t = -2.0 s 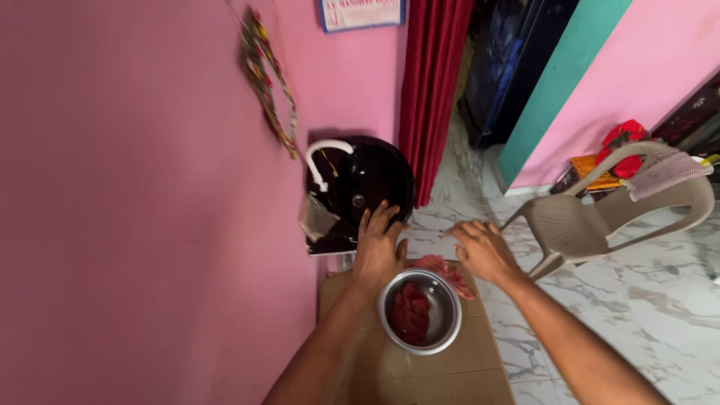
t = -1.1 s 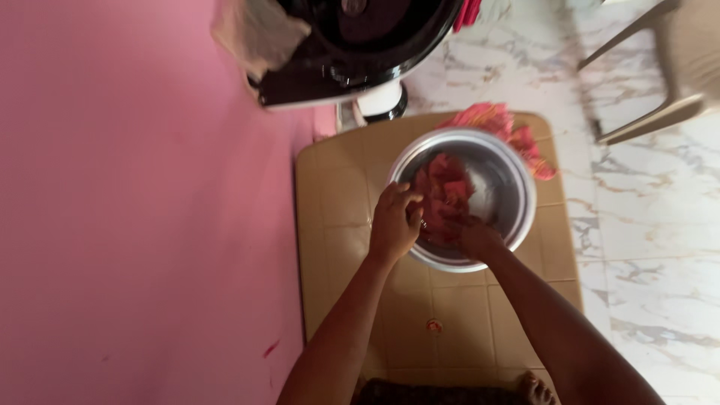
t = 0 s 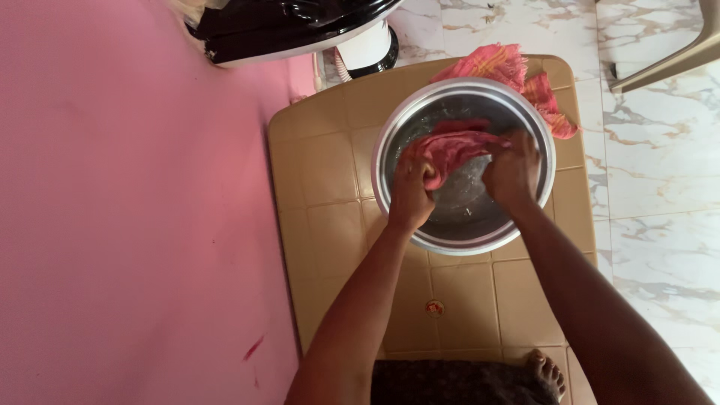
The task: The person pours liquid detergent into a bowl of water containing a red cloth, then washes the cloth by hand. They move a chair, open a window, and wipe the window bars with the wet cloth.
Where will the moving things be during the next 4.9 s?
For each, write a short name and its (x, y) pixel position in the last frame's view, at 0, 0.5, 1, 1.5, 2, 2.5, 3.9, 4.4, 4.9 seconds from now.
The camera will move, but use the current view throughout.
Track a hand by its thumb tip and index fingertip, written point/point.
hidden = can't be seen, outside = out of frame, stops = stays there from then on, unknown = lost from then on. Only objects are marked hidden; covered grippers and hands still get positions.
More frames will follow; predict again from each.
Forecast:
red cloth: (453, 146) (444, 149) (447, 173) (452, 178) (462, 157) (454, 166) (451, 166) (459, 189) (479, 188)
left hand: (426, 185)/(429, 173) (435, 203)/(429, 162) (447, 164)/(453, 173) (439, 156)/(439, 158) (430, 196)/(434, 170) (443, 154)/(438, 147) (431, 162)/(429, 167) (424, 160)/(426, 163) (438, 132)/(478, 142)
right hand: (488, 164)/(480, 142) (442, 197)/(448, 154) (469, 148)/(475, 136) (454, 154)/(461, 160) (448, 191)/(439, 164) (465, 163)/(474, 150) (446, 212)/(435, 174) (475, 181)/(464, 155) (483, 152)/(480, 134)

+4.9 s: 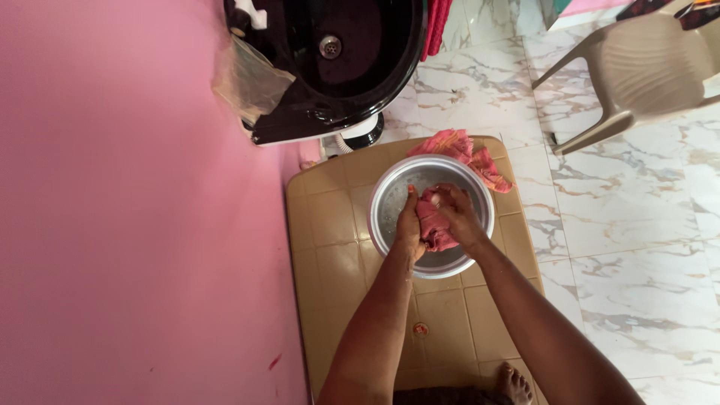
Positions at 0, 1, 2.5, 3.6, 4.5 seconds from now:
red cloth: (434, 222) (457, 223) outside (625, 137) hidden
left hand: (409, 189)/(434, 194) (426, 182)/(443, 193) unknown
right hand: (435, 200)/(434, 189) (448, 183)/(445, 193) unknown

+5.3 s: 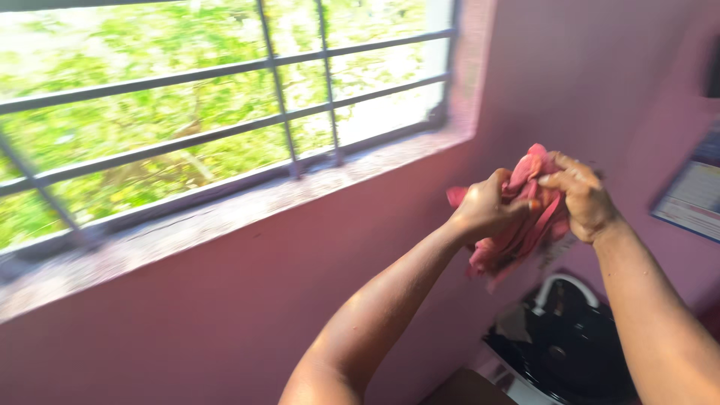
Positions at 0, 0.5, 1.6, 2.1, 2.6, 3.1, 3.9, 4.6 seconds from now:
red cloth: (520, 219) (378, 203) (227, 129) (146, 156) (173, 139) (246, 128) (227, 124) (257, 123)
left hand: (532, 202)/(512, 186) (377, 130)/(381, 131) (11, 98)/outside outside outside outside outside (3, 100)/outside
right hand: (546, 177)/(531, 159) (372, 174)/(380, 124) (180, 74)/(198, 65) (85, 116)/(90, 99) (113, 96)/(132, 89) (216, 86)/(230, 71) (191, 86)/(192, 64) (238, 87)/(241, 75)

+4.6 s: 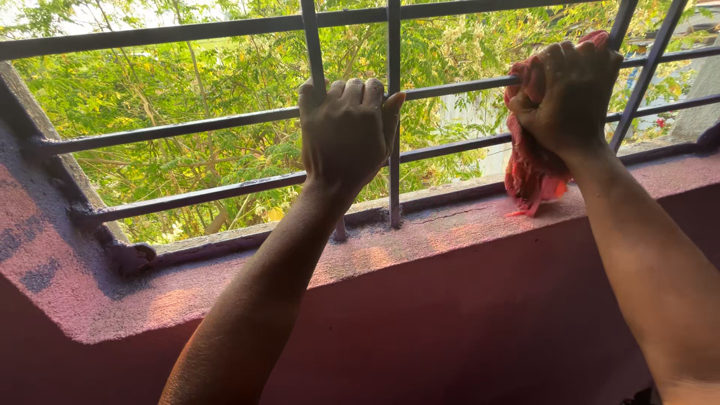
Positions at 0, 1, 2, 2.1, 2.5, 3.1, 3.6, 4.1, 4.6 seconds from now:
red cloth: (540, 129) (545, 119) (529, 158) (512, 161) (487, 163) (487, 174) (528, 161) (486, 167) (494, 167)
left hand: (400, 92)/(374, 101) (413, 126)/(381, 100) (405, 139)/(405, 127) (405, 139)/(405, 123) (411, 143)/(406, 125) (414, 145)/(409, 125) (407, 138)/(406, 129) (406, 145)/(403, 128) (412, 151)/(402, 129)
right hand: (529, 92)/(544, 81) (526, 144)/(541, 94) (515, 144)/(525, 132) (485, 155)/(489, 138) (466, 157)/(461, 143) (417, 176)/(415, 145) (513, 153)/(524, 129) (440, 168)/(437, 149) (439, 173)/(431, 141)

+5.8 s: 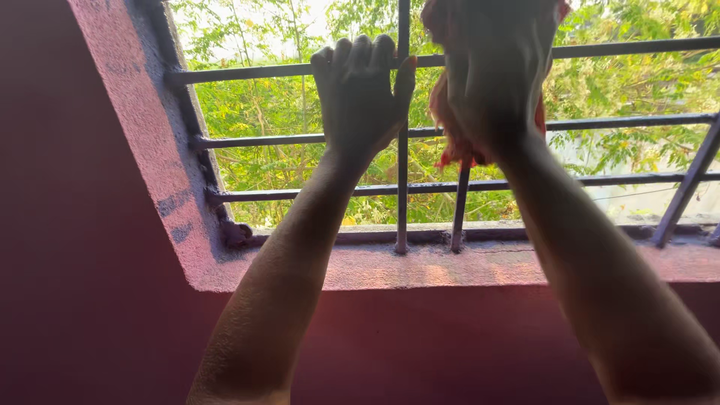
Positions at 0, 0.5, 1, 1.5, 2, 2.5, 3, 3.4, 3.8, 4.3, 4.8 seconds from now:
red cloth: (478, 84) (464, 136) (477, 109) (478, 124) (473, 125) (464, 185) (475, 151) (480, 219) (469, 204) (343, 186) (414, 169)
left hand: (414, 58)/(390, 56) (409, 57)/(392, 57) (409, 55)/(391, 57) (410, 51)/(389, 31) (414, 56)/(393, 37) (417, 58)/(392, 36) (423, 179)/(391, 112) (419, 205)/(388, 141) (405, 221)/(395, 185) (401, 183)/(356, 152) (445, 176)/(445, 144)
right hand: (455, 96)/(460, 88) (434, 115)/(439, 64) (443, 74)/(448, 47) (441, 138)/(444, 115) (444, 150)/(443, 119) (427, 187)/(424, 155) (435, 162)/(434, 128) (448, 260)/(433, 211) (481, 228)/(452, 220) (442, 120)/(444, 100) (473, 103)/(483, 119)

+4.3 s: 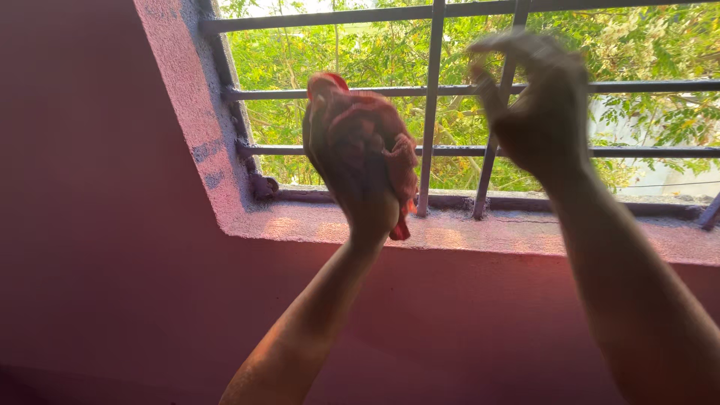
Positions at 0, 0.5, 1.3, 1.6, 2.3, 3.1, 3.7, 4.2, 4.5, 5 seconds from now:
red cloth: (366, 141) (440, 128) (446, 61) (437, 109) (441, 82) (428, 184) (433, 201) (434, 199) (408, 176) (351, 177)
left hand: (424, 140)/(381, 106) (473, 137)/(475, 102) (464, 125)/(462, 90) (455, 133)/(453, 96) (452, 78)/(445, 34) (441, 169)/(388, 154) (437, 182)/(414, 139) (444, 181)/(395, 139) (409, 157)/(392, 132) (369, 152)/(363, 132)
right hand: (475, 77)/(480, 55) (511, 60)/(521, 80) (506, 68)/(517, 99) (511, 67)/(515, 91) (507, 70)/(514, 95) (509, 82)/(510, 97) (513, 82)/(511, 89) (515, 88)/(515, 94) (513, 89)/(514, 95) (517, 95)/(522, 105)

